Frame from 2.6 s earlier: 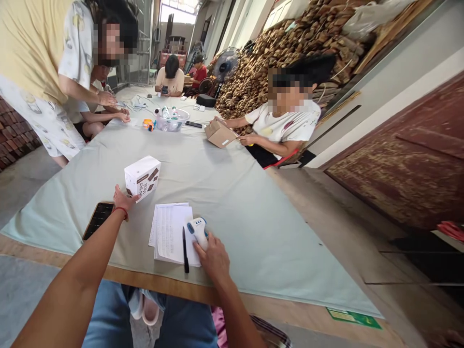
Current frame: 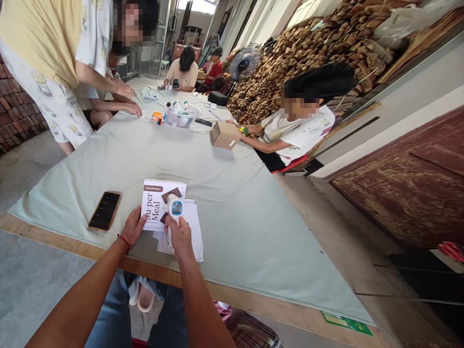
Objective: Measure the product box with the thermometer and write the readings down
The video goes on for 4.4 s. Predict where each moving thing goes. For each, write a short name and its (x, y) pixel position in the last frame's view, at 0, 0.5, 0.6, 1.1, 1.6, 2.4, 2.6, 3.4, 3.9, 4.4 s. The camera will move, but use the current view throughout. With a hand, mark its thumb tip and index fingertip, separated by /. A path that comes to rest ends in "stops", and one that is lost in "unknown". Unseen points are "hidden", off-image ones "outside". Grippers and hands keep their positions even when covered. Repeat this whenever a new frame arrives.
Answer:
white Super Meal product box: (162, 204) (163, 205) (163, 204) (158, 198) (155, 174) stops
white and blue infrared thermometer: (174, 214) (175, 215) (176, 215) (213, 241) (218, 243) (207, 231) (211, 239) stops
black pen: (189, 243) (189, 243) (189, 243) (189, 243) (189, 243) (189, 243) (189, 243) (196, 256) (203, 262) (198, 260)
left hand: (145, 215)/(149, 207) (147, 216)/(149, 207) (147, 216)/(147, 205) (145, 210)/(143, 201) (148, 193)/(136, 184) (164, 248)/(166, 235) (165, 249)/(166, 235) (166, 250)/(167, 240) (169, 251)/(172, 249) (169, 251)/(173, 249)
right hand: (168, 215)/(168, 226) (168, 217)/(169, 227) (171, 220)/(171, 229) (201, 245)/(199, 243) (207, 249)/(210, 241) (205, 238)/(212, 231) (192, 235)/(194, 232) (189, 246)/(187, 239) (185, 250)/(184, 251) (181, 251)/(180, 255)

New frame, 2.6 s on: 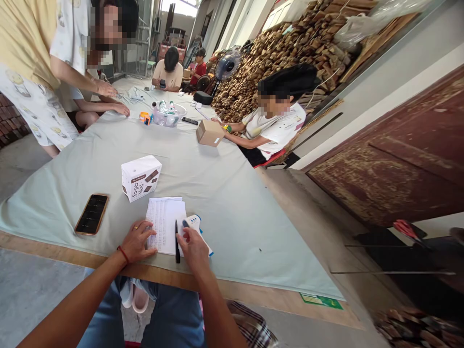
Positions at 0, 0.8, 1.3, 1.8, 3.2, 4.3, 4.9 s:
black pen: (177, 242) (184, 254) (192, 260) (186, 258) stops
left hand: (155, 250)/(155, 236) (156, 251)/(157, 240) (159, 251)/(162, 249) stops
right hand: (181, 234)/(183, 230) (177, 245)/(176, 238) (174, 249)/(173, 250) (170, 250)/(170, 255) stops

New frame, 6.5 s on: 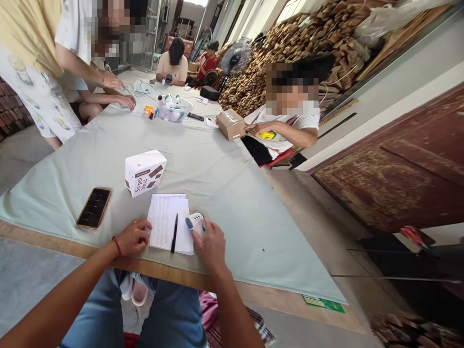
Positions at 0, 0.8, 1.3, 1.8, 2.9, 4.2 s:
white Super Meal product box: (145, 173) (149, 199) (147, 199) (146, 199) (147, 199) hidden
white and blue infrared thermometer: (196, 225) (178, 234) (157, 230) (157, 229) (175, 232) (197, 230)
left hand: (143, 238)/(146, 242) (135, 206)/(133, 201) (134, 209)/(135, 208) (134, 208)/(135, 209) (137, 210)/(134, 204) unknown
right hand: (195, 230)/(200, 219) (172, 240)/(170, 249) (152, 233)/(152, 242) (152, 232)/(152, 241) (171, 238)/(170, 246) (195, 239)/(201, 229)

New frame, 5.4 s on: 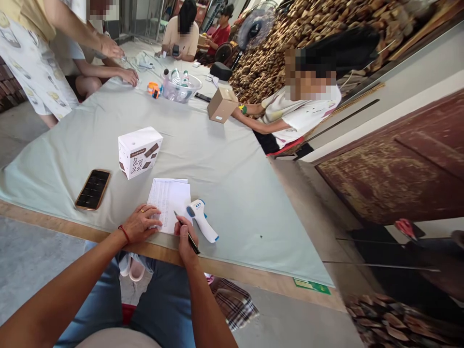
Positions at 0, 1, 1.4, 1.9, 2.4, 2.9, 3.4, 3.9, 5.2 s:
black pen: hidden (188, 238) (185, 238) (186, 238) (186, 238) (186, 238) (187, 238) (188, 238) (182, 210)

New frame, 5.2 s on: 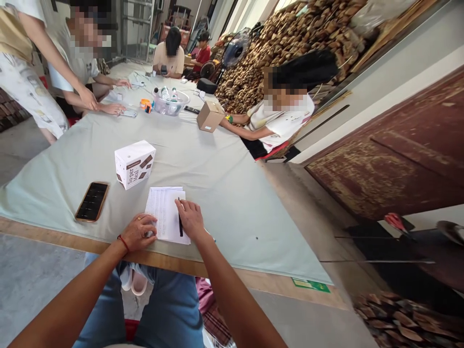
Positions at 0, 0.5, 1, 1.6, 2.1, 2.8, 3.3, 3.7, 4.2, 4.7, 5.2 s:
white Super Meal product box: (135, 164) (135, 164) (134, 163) (143, 188) (143, 188) (143, 188) (142, 188) (142, 188) (145, 188) (137, 158) (141, 159)
white and blue infrared thermometer: hidden (187, 218) (193, 219) (179, 207) (155, 196) (155, 198) (154, 199) (154, 199) (187, 221) (198, 238) (200, 232)
left hand: (156, 236)/(156, 236) (148, 222)/(138, 230) (134, 181)/(122, 170) (133, 199)/(130, 191) (133, 199)/(132, 192) (133, 200)/(131, 192) (132, 201)/(131, 192) (133, 200)/(131, 192) (135, 204)/(130, 193) (135, 182)/(115, 168) (155, 234)/(157, 218)
right hand: (182, 211)/(174, 201) (189, 220)/(187, 207) (195, 228)/(198, 219) (174, 211)/(172, 218) (152, 199)/(152, 209) (151, 201)/(151, 211) (151, 202)/(152, 212) (152, 204)/(152, 214) (183, 227)/(179, 233) (193, 243)/(187, 240) (197, 236)/(197, 231)

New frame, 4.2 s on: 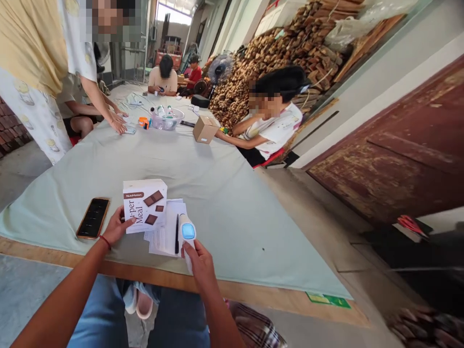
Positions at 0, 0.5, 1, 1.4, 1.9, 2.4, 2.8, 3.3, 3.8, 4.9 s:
white Super Meal product box: (145, 205) (137, 175) (140, 176) stops
white and blue infrared thermometer: (188, 237) (201, 255) (203, 248) (198, 230) (202, 237) stops
black pen: (177, 234) (177, 234) (177, 234) (177, 234) (176, 233) (180, 254) (188, 263) (186, 261) (185, 261) (189, 261)
left hand: (136, 221)/(131, 208) (136, 198)/(117, 184) (158, 251)/(159, 233) (159, 256)/(161, 238) (160, 256)/(161, 239) (163, 256)/(165, 251) stops
right hand: (184, 243)/(181, 250) (196, 260)/(191, 257) (200, 253)/(200, 246) (197, 238)/(204, 232) (178, 234)/(178, 226) (179, 252)/(180, 246) (179, 255)/(179, 255) (177, 257)/(177, 260) stops

